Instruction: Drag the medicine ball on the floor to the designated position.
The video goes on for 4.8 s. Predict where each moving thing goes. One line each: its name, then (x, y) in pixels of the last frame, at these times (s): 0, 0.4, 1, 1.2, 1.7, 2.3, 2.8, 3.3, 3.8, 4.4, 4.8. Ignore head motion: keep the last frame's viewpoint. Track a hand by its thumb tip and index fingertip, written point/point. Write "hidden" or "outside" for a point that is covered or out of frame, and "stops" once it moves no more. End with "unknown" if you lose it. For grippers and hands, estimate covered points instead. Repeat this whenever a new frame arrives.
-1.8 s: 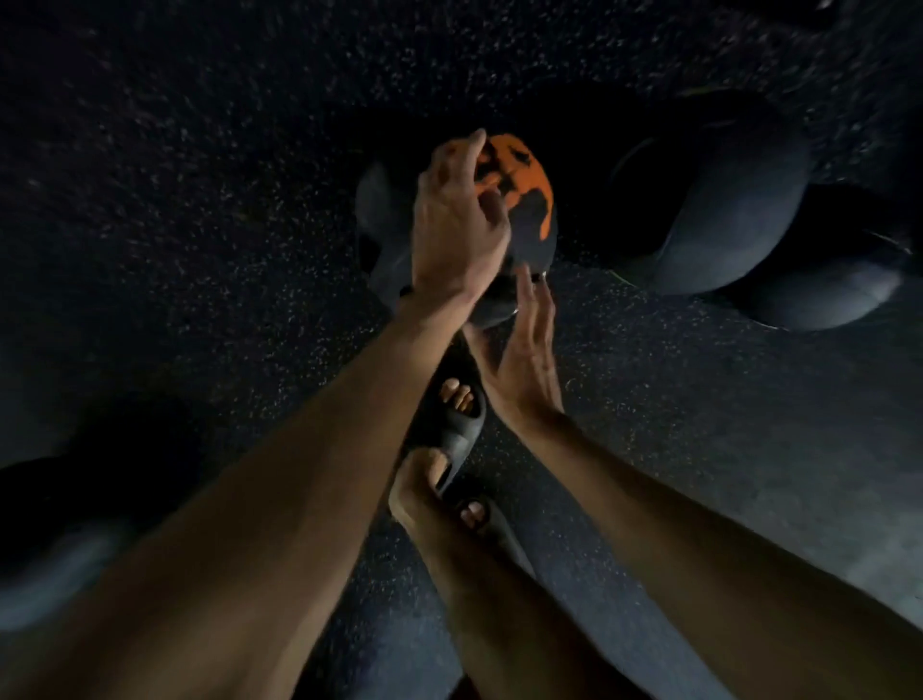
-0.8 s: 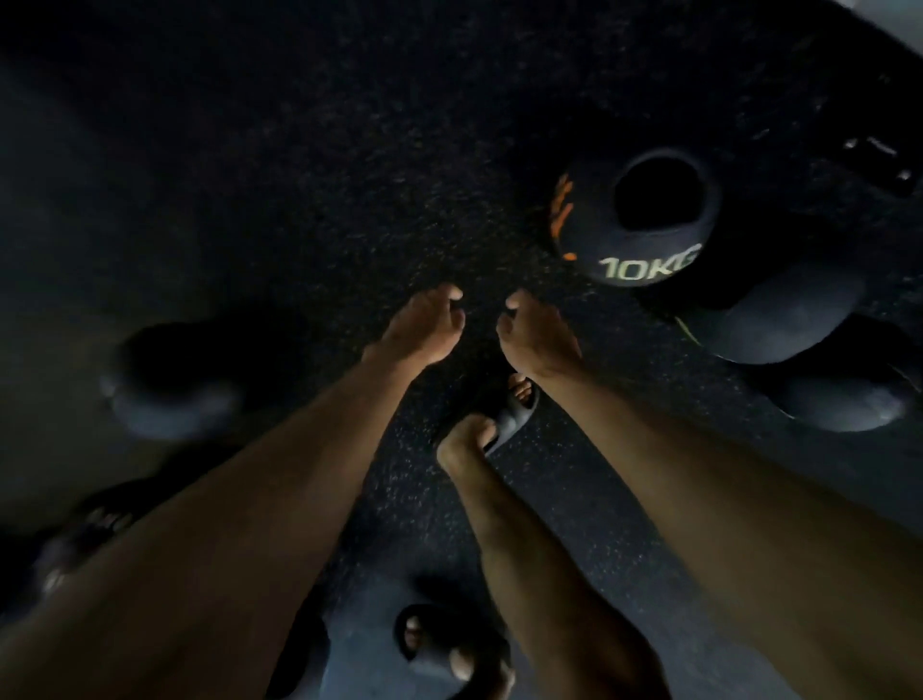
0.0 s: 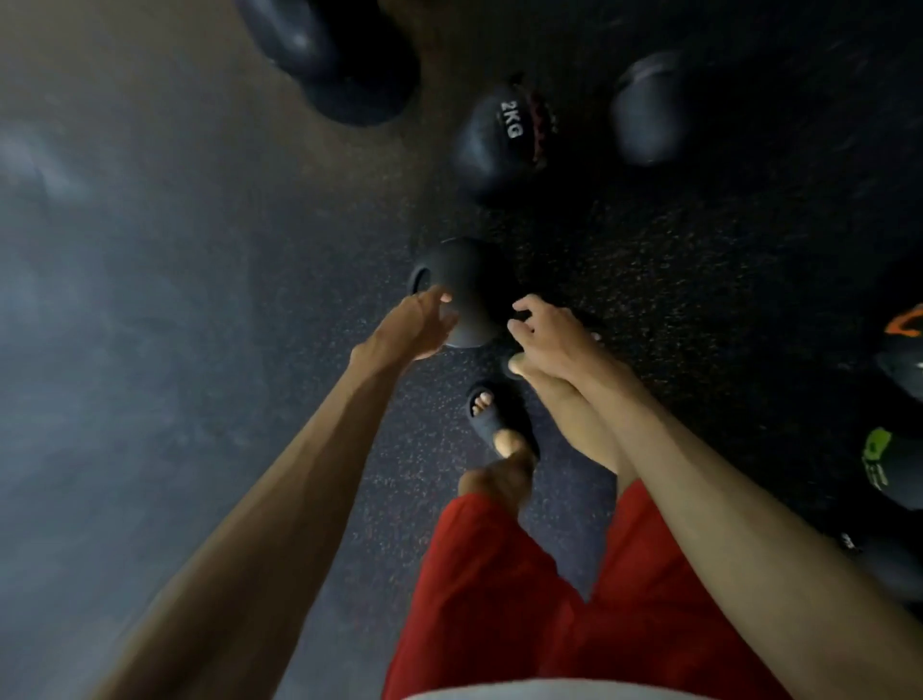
9 kg medicine ball with blue handprint: (461, 293) (461, 293) (461, 293) (461, 293) (504, 293) (569, 300) (620, 307) (700, 328) (779, 296) (853, 267) (880, 251)
left hand: (451, 315)/(444, 300) (403, 306)/(404, 295) (400, 287)/(405, 280) (406, 281)/(411, 274) (441, 284)/(445, 261) (594, 290)/(603, 283) (623, 326)/(654, 279) (732, 311)/(767, 284) (852, 295)/(874, 245) (921, 241)/outside outside
right hand: (511, 321)/(515, 310) (449, 288)/(457, 284) (442, 317)/(459, 314) (425, 312)/(468, 317) (502, 317)/(529, 330) (567, 317)/(598, 340) (676, 351)/(667, 362) (745, 330)/(763, 362) (867, 316)/(887, 321) outside outside

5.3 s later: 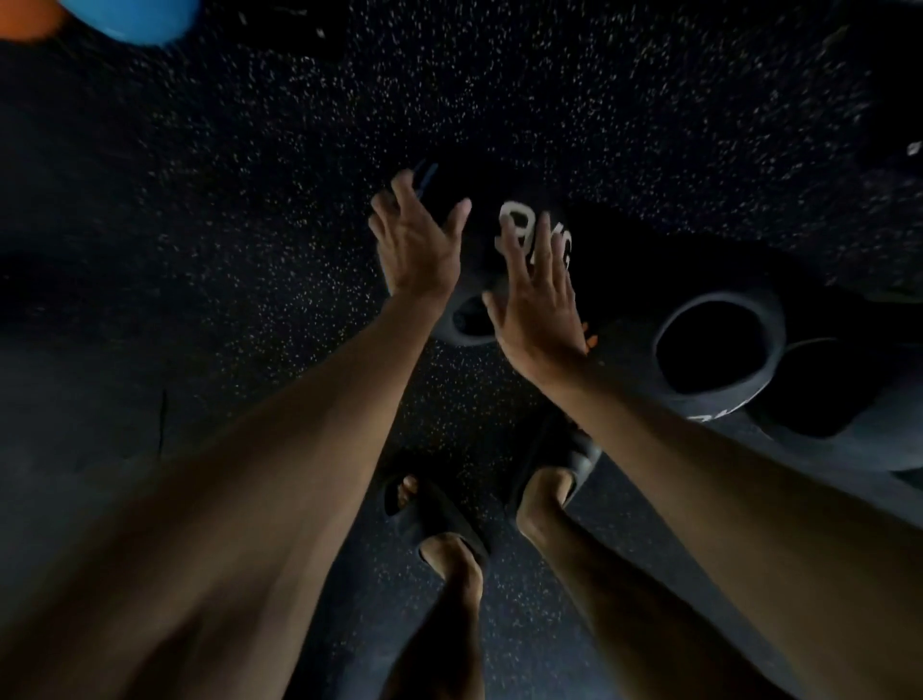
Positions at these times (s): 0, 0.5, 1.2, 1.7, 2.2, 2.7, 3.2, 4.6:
9 kg medicine ball with blue handprint: (486, 253) (500, 183) (512, 128) stops
left hand: (473, 209)/(412, 180) (481, 218)/(455, 151) (240, 612)/(245, 560) outside outside outside outside outside
right hand: (490, 284)/(517, 211) (534, 232)/(555, 167) (298, 644)/(325, 560) outside outside outside outside outside

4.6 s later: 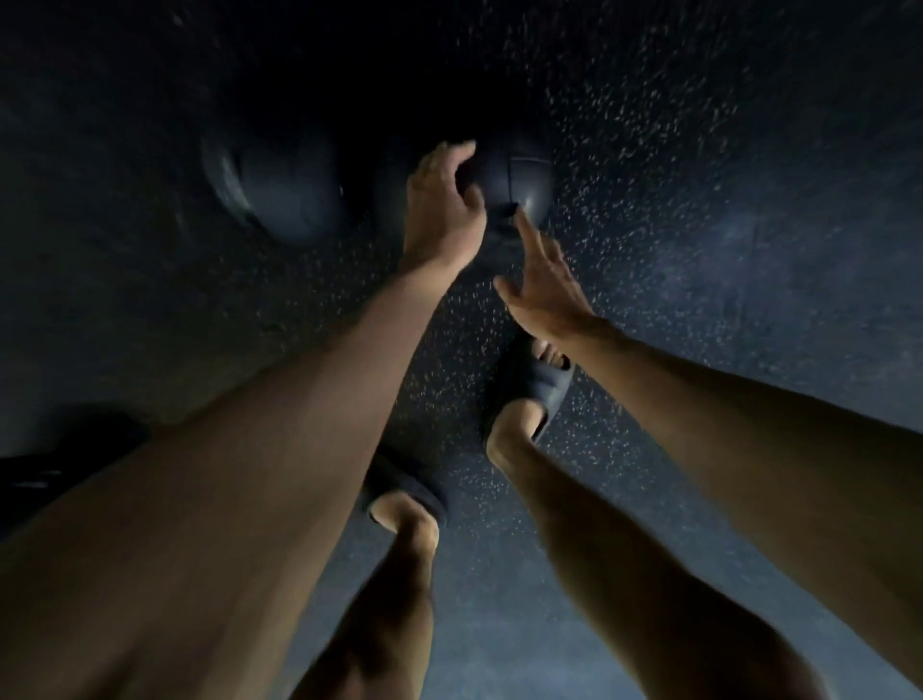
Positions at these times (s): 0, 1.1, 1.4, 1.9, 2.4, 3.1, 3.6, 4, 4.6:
2 kg wall ball with red stitching: (469, 188) outside outside outside outside outside outside outside outside
left hand: (471, 196)/(469, 152) outside outside outside outside outside outside outside outside
right hand: (495, 272)/(526, 198) outside outside outside outside outside outside outside outside

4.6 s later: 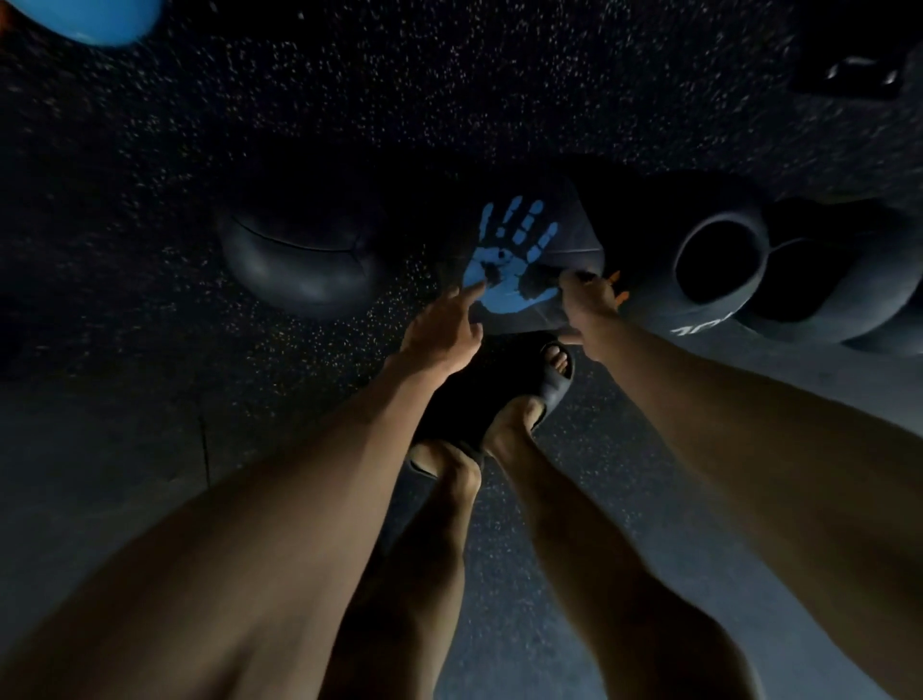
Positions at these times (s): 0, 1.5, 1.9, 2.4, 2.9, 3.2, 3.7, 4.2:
9 kg medicine ball with blue handprint: (522, 245) hidden hidden hidden (523, 275) stops
small black 6 kg slam ball: hidden (327, 617) (306, 576) (274, 536) (224, 482) (204, 441) (157, 369) (127, 288)
left hand: (477, 320)/(478, 279) (317, 697)/(284, 690) (301, 658)/(264, 627) (256, 568)/(195, 556) (208, 524)/(161, 512) (197, 456)/(132, 439) (120, 405)/(89, 381) (50, 239)/(32, 238)
right hand: (560, 272)/(570, 283) outside/(328, 647) (285, 607)/(275, 553) (247, 564)/(249, 522) (188, 485)/(203, 434) (192, 455)/(187, 417) (153, 394)/(132, 330) (98, 317)/(83, 261)

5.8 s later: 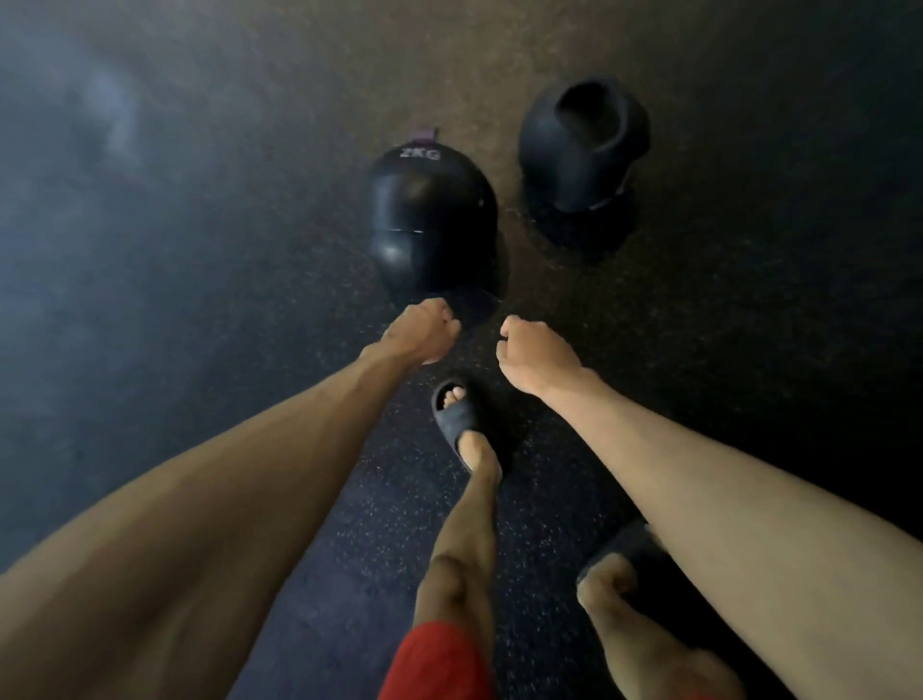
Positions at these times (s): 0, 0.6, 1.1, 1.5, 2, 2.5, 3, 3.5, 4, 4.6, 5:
2 kg wall ball with purple tab: (433, 219) (425, 211) (484, 265) (567, 333) (678, 422) (759, 513) (865, 524) (920, 510) outside outside outside
left hand: (445, 318)/(441, 319) (379, 222)/(362, 207) (435, 233)/(418, 229) (529, 277)/(522, 278) (716, 401)/(709, 393) (819, 514)/(811, 492) outside outside outside outside outside
right hand: (496, 333)/(500, 326) (412, 216)/(417, 177) (520, 297)/(531, 299) (572, 341)/(595, 315) (702, 437)/(732, 435) (818, 568)/(844, 586) outside outside outside outside outside

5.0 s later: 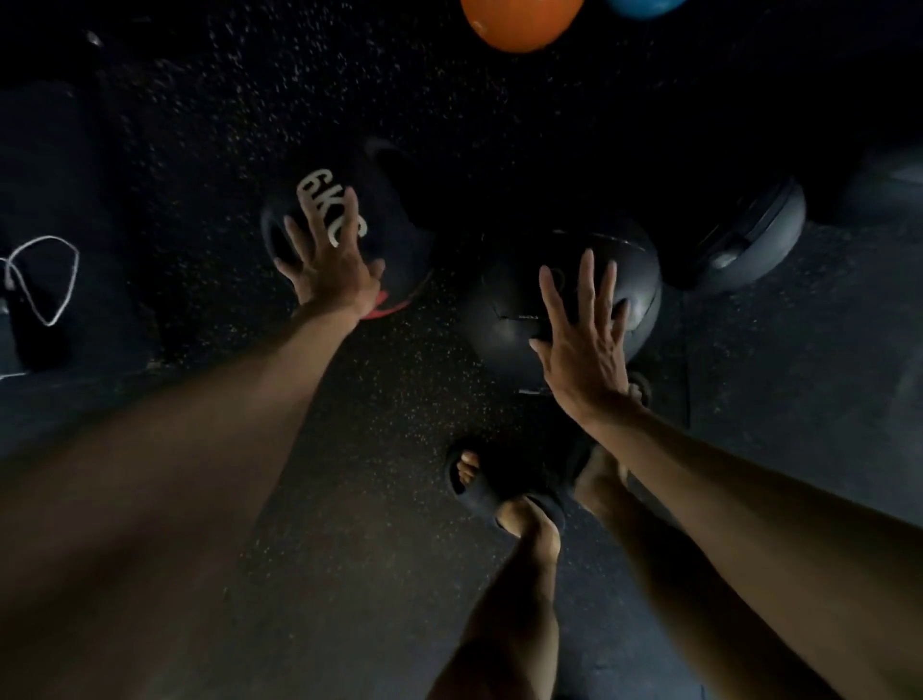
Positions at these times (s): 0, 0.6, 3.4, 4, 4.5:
2 kg wall ball with purple tab: (562, 303) (540, 238) hidden hidden hidden
6 kg medicine ball with red handprint: (348, 231) (337, 254) outside hidden hidden
left hand: (384, 262)/(345, 192) (363, 290)/(312, 241) outside outside outside
right hand: (533, 333)/(551, 262) (490, 250)/(495, 188) outside outside outside

